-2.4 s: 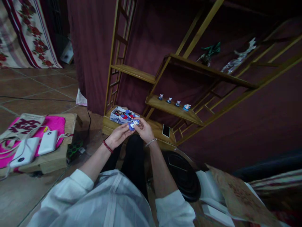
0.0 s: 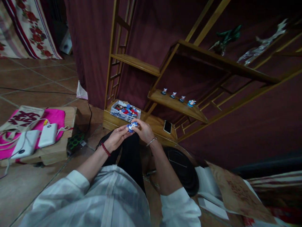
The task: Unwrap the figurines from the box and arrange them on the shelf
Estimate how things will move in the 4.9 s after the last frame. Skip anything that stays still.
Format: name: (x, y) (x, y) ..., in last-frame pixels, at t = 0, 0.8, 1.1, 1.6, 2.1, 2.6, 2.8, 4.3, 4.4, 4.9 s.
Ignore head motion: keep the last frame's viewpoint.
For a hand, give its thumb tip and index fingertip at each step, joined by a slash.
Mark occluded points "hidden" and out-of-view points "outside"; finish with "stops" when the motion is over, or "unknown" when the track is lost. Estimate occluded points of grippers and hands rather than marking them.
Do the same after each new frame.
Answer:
left hand: (130, 129)/(132, 126) (128, 127)/(128, 123) (127, 126)/(128, 123) (128, 127)/(128, 125) (130, 129)/(132, 126) (132, 129)/(135, 127) (134, 130)/(136, 128) (136, 128)/(138, 125) stops

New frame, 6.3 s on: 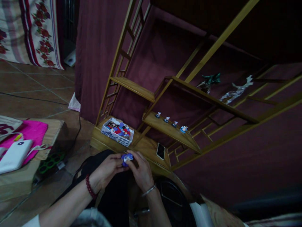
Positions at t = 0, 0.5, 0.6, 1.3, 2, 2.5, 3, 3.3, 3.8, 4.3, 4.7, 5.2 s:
small white figurine with purple base: (127, 159) (131, 146) (132, 145) (141, 144) (149, 136) (156, 132) (158, 128) (160, 125) (160, 121) (160, 118) stops
left hand: (127, 160)/(129, 158) (129, 148)/(133, 146) (131, 148)/(134, 145) (142, 145)/(143, 143) (149, 138)/(150, 135) (155, 134)/(154, 131) (157, 130)/(157, 126) (159, 127)/(159, 123) (158, 124)/(159, 120) (159, 121)/(160, 116) stops
right hand: (128, 160)/(126, 151) (133, 150)/(133, 137) (134, 149)/(134, 137) (143, 145)/(143, 138) (149, 137)/(150, 134) (155, 133)/(156, 130) (158, 129)/(158, 127) (159, 126)/(160, 123) (160, 122)/(160, 120) (159, 119)/(159, 118) stops

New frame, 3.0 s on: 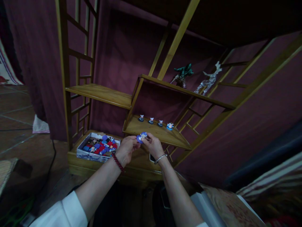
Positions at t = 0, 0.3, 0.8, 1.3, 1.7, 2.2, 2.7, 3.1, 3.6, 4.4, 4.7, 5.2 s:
small white figurine with purple base: (142, 137) (143, 132) (143, 126) (142, 122) stops
left hand: (139, 142)/(139, 137) (141, 137)/(140, 133) (140, 132)/(139, 128) (141, 128)/(141, 122) stops
right hand: (141, 139)/(141, 135) (142, 134)/(142, 130) (142, 127)/(143, 125) (142, 123)/(142, 122) (142, 123)/(141, 121) (142, 123)/(141, 121) (142, 124)/(141, 122) (147, 126)/(142, 121) stops

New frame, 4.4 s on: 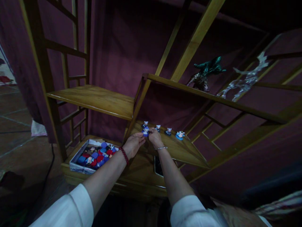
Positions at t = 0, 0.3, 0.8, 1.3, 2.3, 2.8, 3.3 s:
right hand: (150, 134)/(145, 131) (150, 134)/(144, 130) (150, 136)/(145, 130) (151, 139)/(148, 133) (114, 165)/(110, 163) (108, 166)/(103, 162) (109, 164)/(105, 163)

